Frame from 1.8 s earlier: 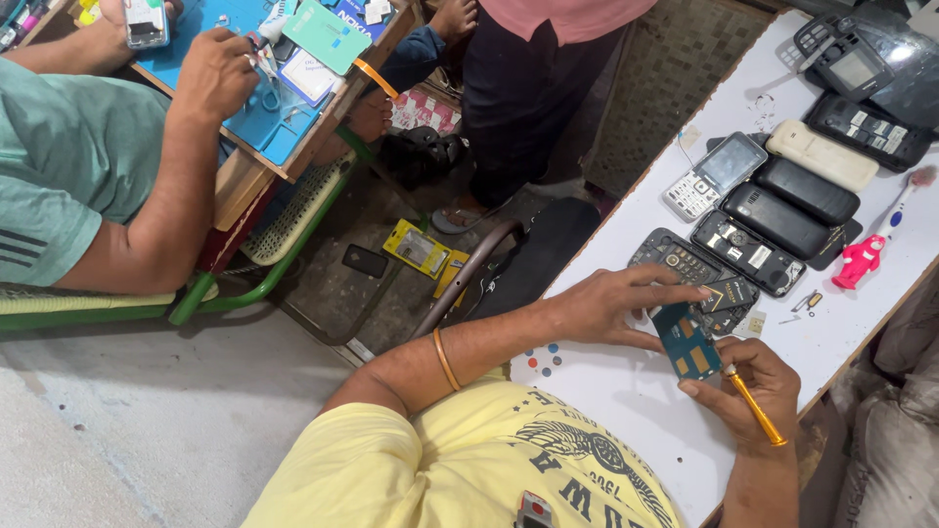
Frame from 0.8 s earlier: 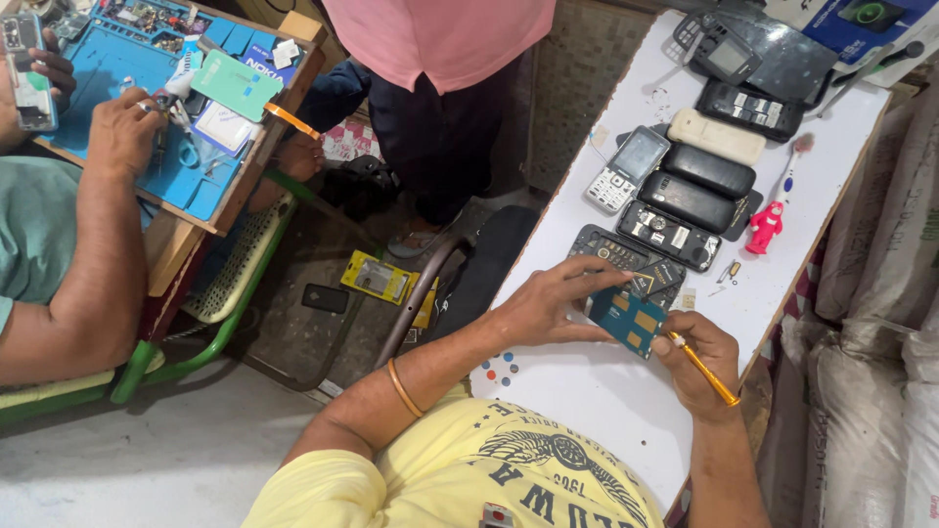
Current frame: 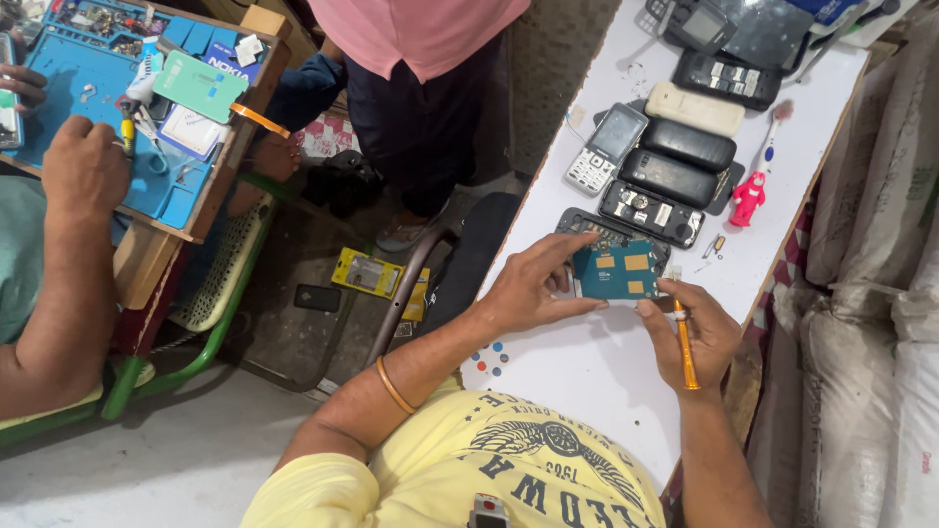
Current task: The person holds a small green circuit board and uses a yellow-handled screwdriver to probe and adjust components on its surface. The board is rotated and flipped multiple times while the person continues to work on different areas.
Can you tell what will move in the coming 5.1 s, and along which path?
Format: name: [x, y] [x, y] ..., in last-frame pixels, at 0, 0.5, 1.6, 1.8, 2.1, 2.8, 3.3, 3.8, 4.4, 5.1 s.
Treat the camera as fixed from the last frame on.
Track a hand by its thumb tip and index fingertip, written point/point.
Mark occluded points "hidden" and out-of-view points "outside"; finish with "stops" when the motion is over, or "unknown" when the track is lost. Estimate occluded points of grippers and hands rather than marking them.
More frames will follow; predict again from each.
small green circuit board: [615, 270] [613, 274] [606, 280] [605, 277] [592, 275] [630, 300] [601, 285] [598, 279] stops
yellow-handled screwdriver: [685, 342] [683, 338] [689, 349] [693, 345] [673, 355] [713, 350] [704, 364] [679, 330] [640, 324] [666, 322]
left hand: [598, 313]/[596, 231] [595, 312]/[598, 238] [577, 260]/[575, 276] [582, 268]/[587, 262] [580, 263]/[580, 258] [613, 343]/[630, 252] [591, 323]/[595, 250] [589, 316]/[590, 238] stops
right hand: [643, 304]/[662, 284] [637, 301]/[662, 272] [645, 299]/[642, 308] [647, 293]/[643, 303] [627, 309]/[634, 312] [672, 307]/[671, 300] [687, 311]/[654, 306] [659, 325]/[673, 312] [626, 318]/[632, 298] [652, 313]/[655, 298]

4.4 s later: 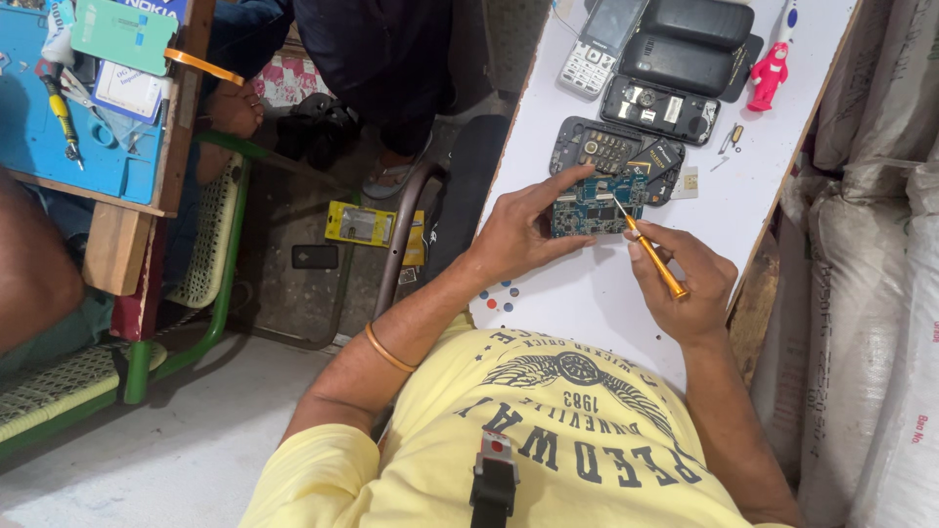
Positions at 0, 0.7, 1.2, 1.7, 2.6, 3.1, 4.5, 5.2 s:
small green circuit board: [597, 205] [596, 204] [593, 203] [585, 199] [589, 206] [587, 213] [601, 186] [595, 190]
yellow-handled screwdriver: [650, 249] [678, 244] [678, 238] [661, 265] [652, 277] [649, 279] [646, 266] [678, 248]
left hand: [589, 246]/[591, 163] [588, 242]/[587, 166] [586, 243]/[584, 169] [583, 237]/[574, 160] [590, 246]/[573, 168] [586, 254]/[568, 182] [584, 244]/[576, 147] [575, 237]/[574, 152]
right hand: [634, 245]/[640, 222] [662, 236]/[664, 219] [665, 232]/[669, 213] [652, 250]/[652, 238] [641, 268]/[644, 250] [630, 273]/[632, 252] [628, 256]/[633, 238] [667, 242]/[676, 222]

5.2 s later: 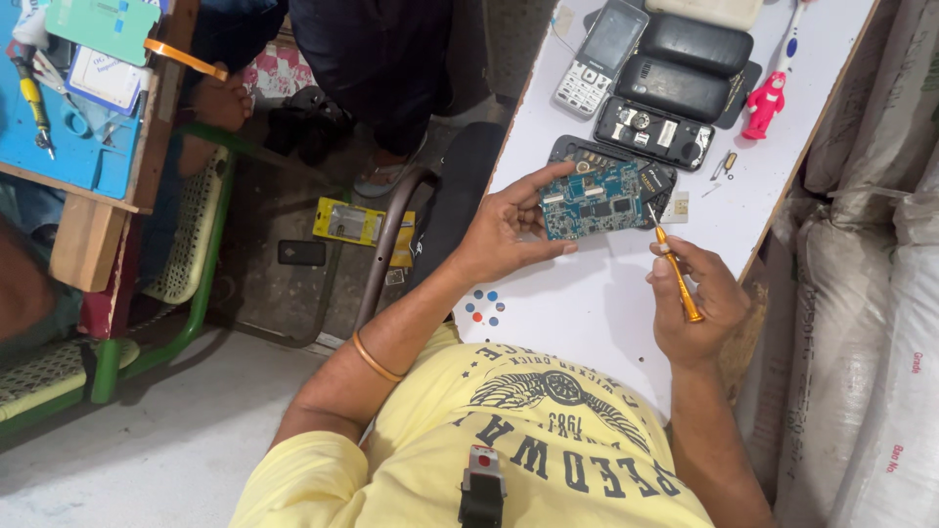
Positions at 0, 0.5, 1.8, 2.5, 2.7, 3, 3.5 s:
small green circuit board: [593, 202] [595, 224] [535, 126] [556, 143] [555, 137] [630, 200] [636, 218]
yellow-handled screwdriver: [673, 264] [666, 288] [792, 215] [779, 204] [815, 208] [810, 253] [720, 250]
left hand: [571, 249]/[573, 164] [572, 266]/[584, 186] [538, 175]/[514, 97] [552, 190]/[532, 108] [552, 186]/[530, 108] [605, 250]/[607, 163] [610, 259]/[623, 181]
right hand: [662, 257]/[672, 238] [654, 269]/[658, 256] [787, 215]/[790, 191] [775, 198]/[767, 180] [814, 205]/[812, 184] [810, 251]/[792, 234] [707, 246]/[716, 224]

